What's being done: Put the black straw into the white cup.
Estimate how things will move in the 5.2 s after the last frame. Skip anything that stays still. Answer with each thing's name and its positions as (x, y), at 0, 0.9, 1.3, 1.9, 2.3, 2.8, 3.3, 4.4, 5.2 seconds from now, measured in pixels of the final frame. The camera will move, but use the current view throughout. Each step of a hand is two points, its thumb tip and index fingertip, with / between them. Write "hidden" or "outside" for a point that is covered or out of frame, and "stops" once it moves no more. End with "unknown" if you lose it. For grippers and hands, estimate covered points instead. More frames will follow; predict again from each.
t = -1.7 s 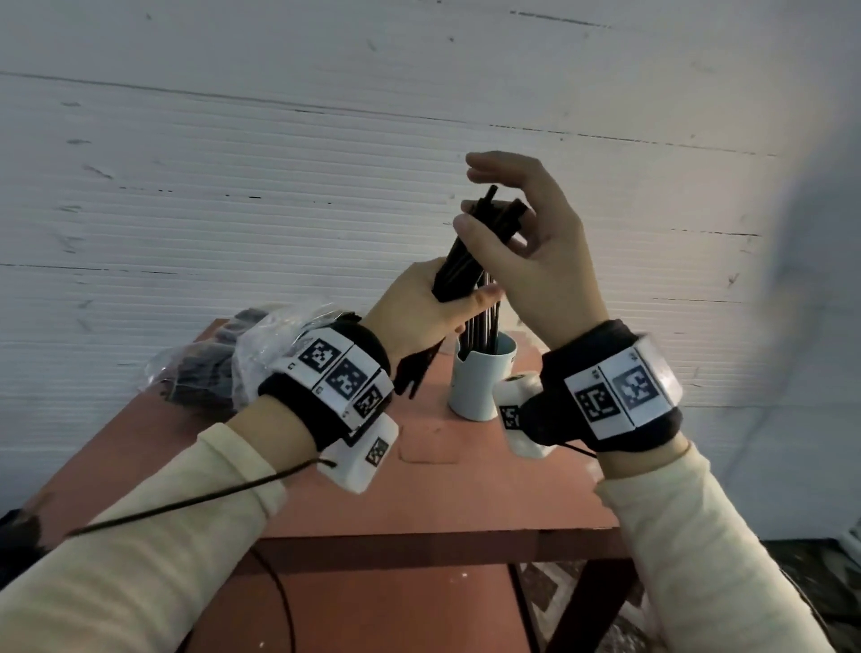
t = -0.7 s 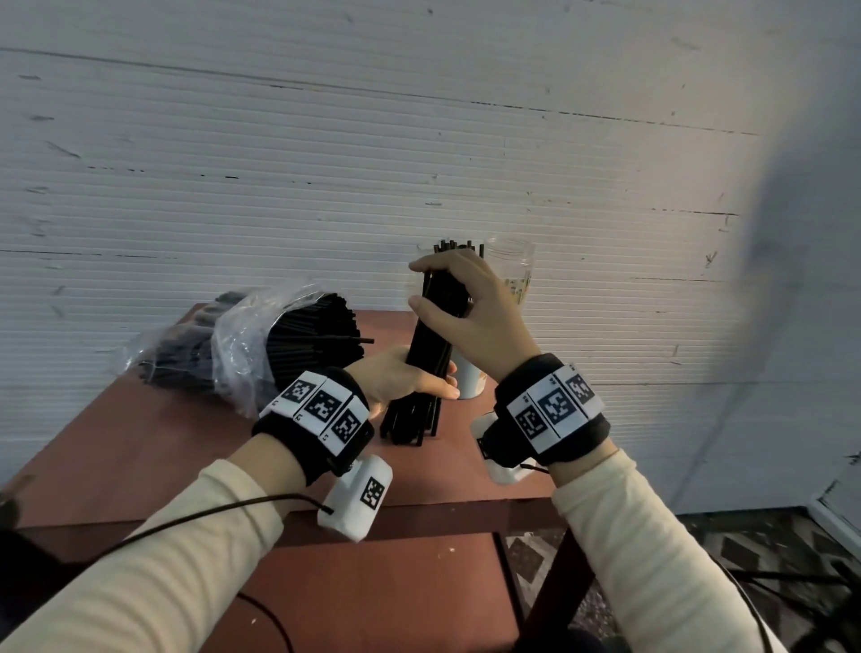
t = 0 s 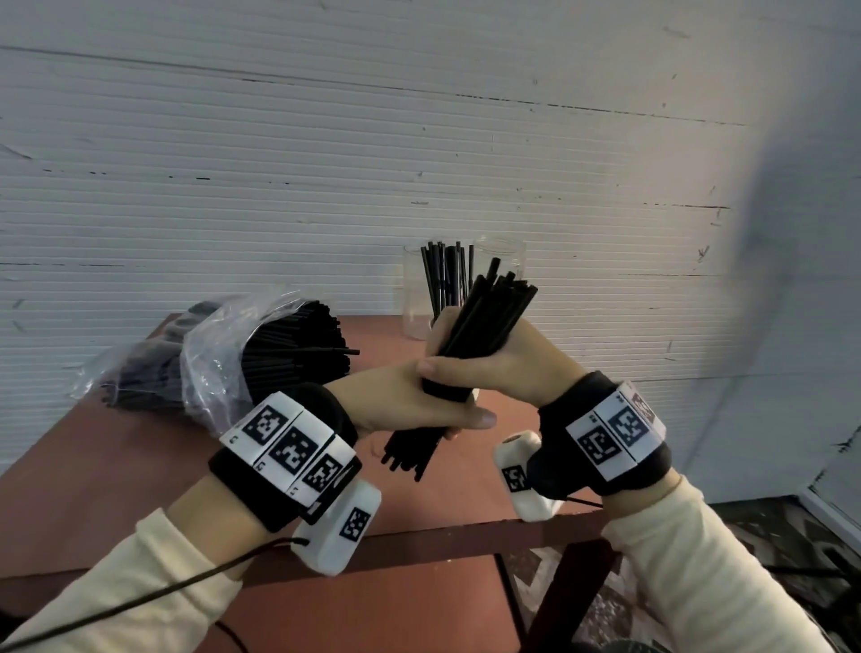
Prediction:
bundle of black straws: (460, 366) (491, 265) (467, 290) hidden hidden hidden hidden hidden hidden
bundle of black straws: hidden hidden hidden hidden hidden hidden hidden (289, 338) (350, 334)
left hand: (492, 421)/(465, 425) (485, 361)/(465, 317) (490, 358)/(475, 321) (490, 360)/(475, 328) (429, 324)/(414, 284) (243, 338)/(243, 310) (245, 362)/(238, 318) (241, 367)/(236, 321) (350, 364)/(342, 339)
right hand: (419, 364)/(431, 362) (464, 263)/(491, 267) (453, 277)/(475, 273) (455, 280)/(483, 277) (440, 285)/(436, 283) (269, 365)/(275, 338) (286, 362)/(282, 347) (280, 351)/(278, 339) (371, 323)/(357, 311)

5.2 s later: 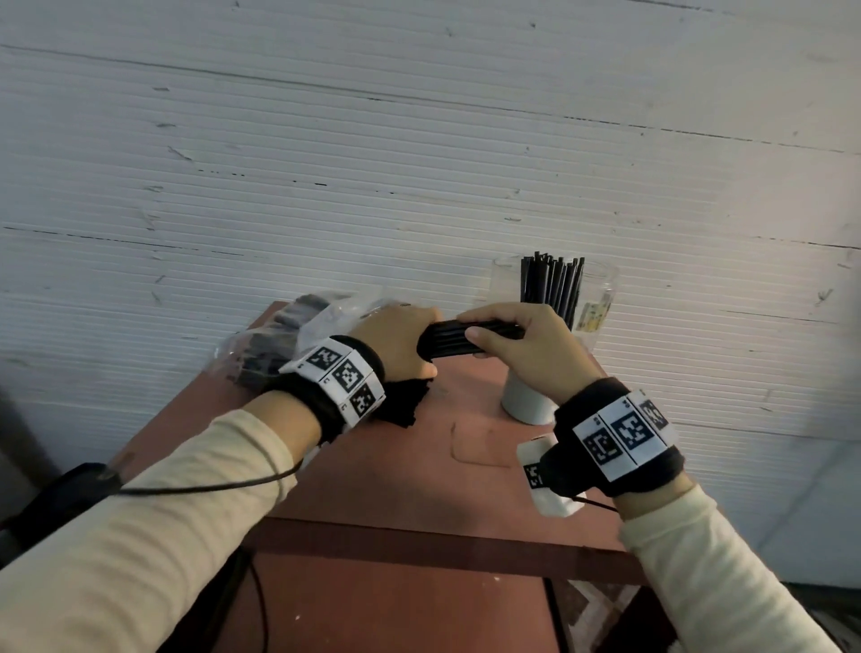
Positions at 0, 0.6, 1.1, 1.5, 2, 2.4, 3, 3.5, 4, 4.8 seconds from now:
bundle of black straws: (447, 339) (503, 338) (511, 355) (576, 354) (618, 276) (580, 302) hidden hidden hidden hidden
left hand: (440, 367)/(436, 342) (545, 336)/(530, 353) (557, 368)/(534, 396) (599, 408)/(570, 391) (586, 376)/(539, 324) (571, 376)/(563, 339) (592, 378)/(569, 343) (493, 327)/(499, 301) (355, 339)/(351, 311) (334, 356)/(339, 312)
right hand: (470, 332)/(458, 318) (509, 268)/(492, 238) (513, 310)/(546, 251) (557, 322)/(563, 331) (601, 249)/(609, 259) (547, 303)/(571, 308) (550, 306)/(585, 295) (525, 301)/(527, 307) (356, 376)/(360, 347) (366, 360)/(360, 345)

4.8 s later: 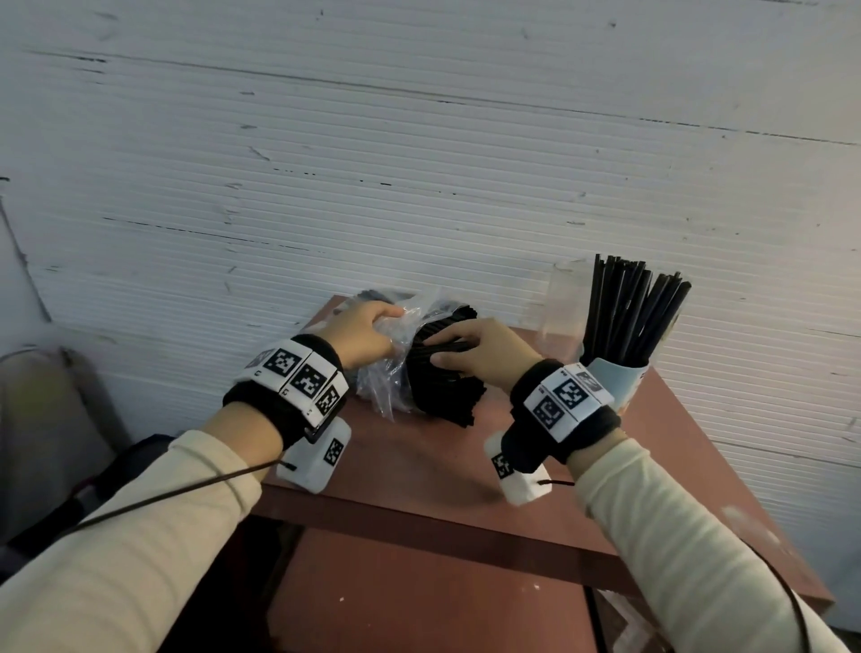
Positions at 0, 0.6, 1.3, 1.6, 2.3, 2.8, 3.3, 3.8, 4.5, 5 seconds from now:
bundle of black straws: hidden (449, 351) (481, 353) (522, 353) (615, 291) (568, 369) (520, 350) (496, 327) (551, 371) (581, 364)
single black straw: hidden hidden hidden hidden (607, 376) (566, 435) (566, 435) (537, 364) hidden hidden
left hand: (399, 351)/(404, 309) (404, 350)/(410, 308) (433, 333)/(432, 289) (516, 391)/(515, 349) (651, 301)/(623, 326) (608, 371)/(596, 381) (548, 340)/(556, 354) (530, 315)/(541, 324) (594, 397)/(578, 391) (634, 379)/(610, 396)
right hand: (429, 357)/(424, 342) (440, 360)/(436, 347) (523, 353)/(511, 343) (556, 348)/(542, 337) (646, 205)/(648, 173) (581, 298)/(570, 274) (565, 382)/(558, 388) (550, 366)/(540, 363) (541, 295)/(529, 290) (580, 316)/(620, 255)

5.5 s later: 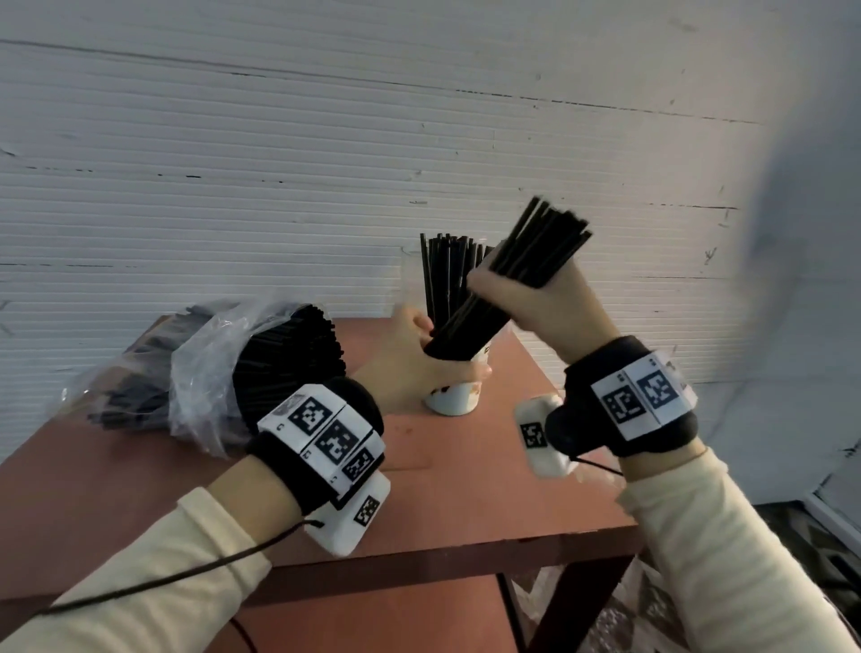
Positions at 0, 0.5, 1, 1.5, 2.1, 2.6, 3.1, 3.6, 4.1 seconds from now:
bundle of black straws: (504, 283) (516, 246) (469, 274) hidden hidden hidden hidden hidden hidden
left hand: (487, 368)/(439, 324) (477, 365)/(462, 315) (480, 364)/(468, 311) (491, 363)/(461, 314) (372, 314)/(381, 283) (237, 384)/(232, 334) (191, 376)/(224, 329) (199, 368)/(215, 325) (202, 367)/(213, 320)
right hand: (470, 277)/(477, 283) (494, 223)/(502, 235) (440, 274)/(462, 257) (461, 258)/(450, 227) (403, 260)/(391, 257) (248, 430)/(242, 382) (245, 405)/(221, 371) (236, 361)/(224, 347) (263, 335)/(254, 326)

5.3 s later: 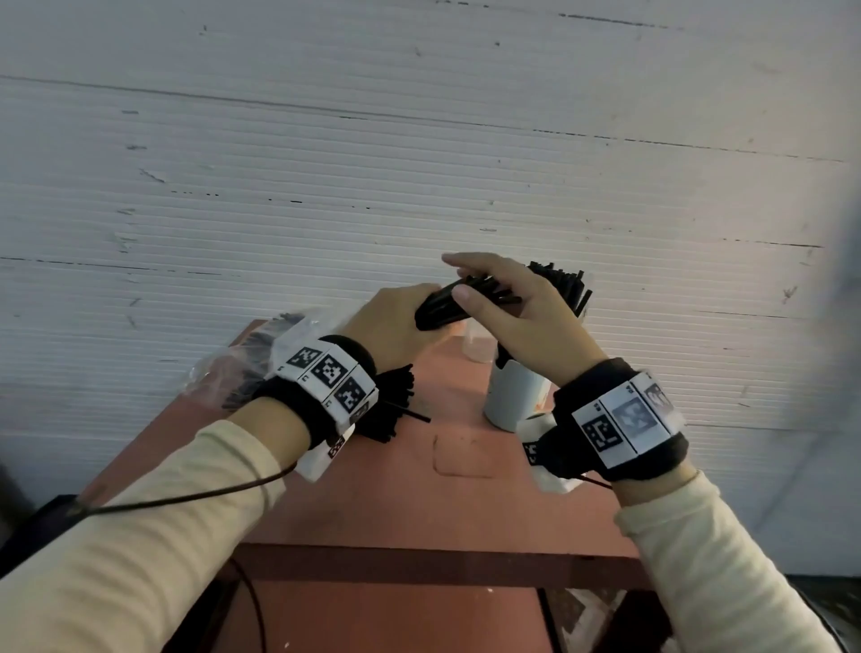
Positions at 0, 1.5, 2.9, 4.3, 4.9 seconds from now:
bundle of black straws: (444, 307) (505, 392) (593, 265) (584, 275) (565, 279)
left hand: (461, 319)/(452, 312) (543, 417)/(535, 422) (543, 380)/(544, 331) (546, 370)/(551, 341) (510, 371)/(521, 342)
right hand: (459, 288)/(446, 260) (495, 318)/(491, 297) (579, 239)/(584, 247) (561, 250)/(571, 260) (540, 260)/(553, 275)

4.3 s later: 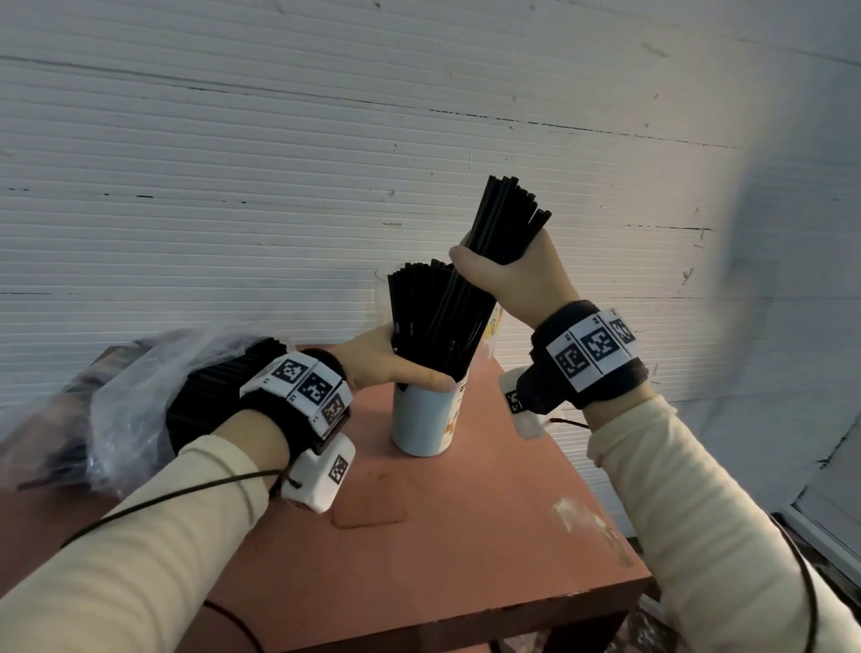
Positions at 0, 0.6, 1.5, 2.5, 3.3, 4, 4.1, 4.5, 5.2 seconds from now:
bundle of black straws: (484, 276) (464, 282) (432, 304) hidden hidden hidden hidden hidden hidden
white cup: (428, 415) (418, 419) (418, 420) (397, 423) stops
left hand: (453, 388)/(459, 351) (415, 391)/(427, 355) (440, 400)/(431, 331) (442, 409)/(416, 334) (281, 331)/(306, 297) (133, 382)/(150, 343) (129, 369)/(147, 344) (115, 374)/(148, 337) (140, 380)/(157, 340)
right hand: (456, 249)/(469, 259) (433, 262)/(451, 278) (392, 306)/(422, 289) (413, 289)/(411, 237) (332, 320)/(324, 316) (185, 407)/(179, 380) (182, 407)/(155, 381) (207, 387)/(183, 386) (221, 373)/(203, 338)

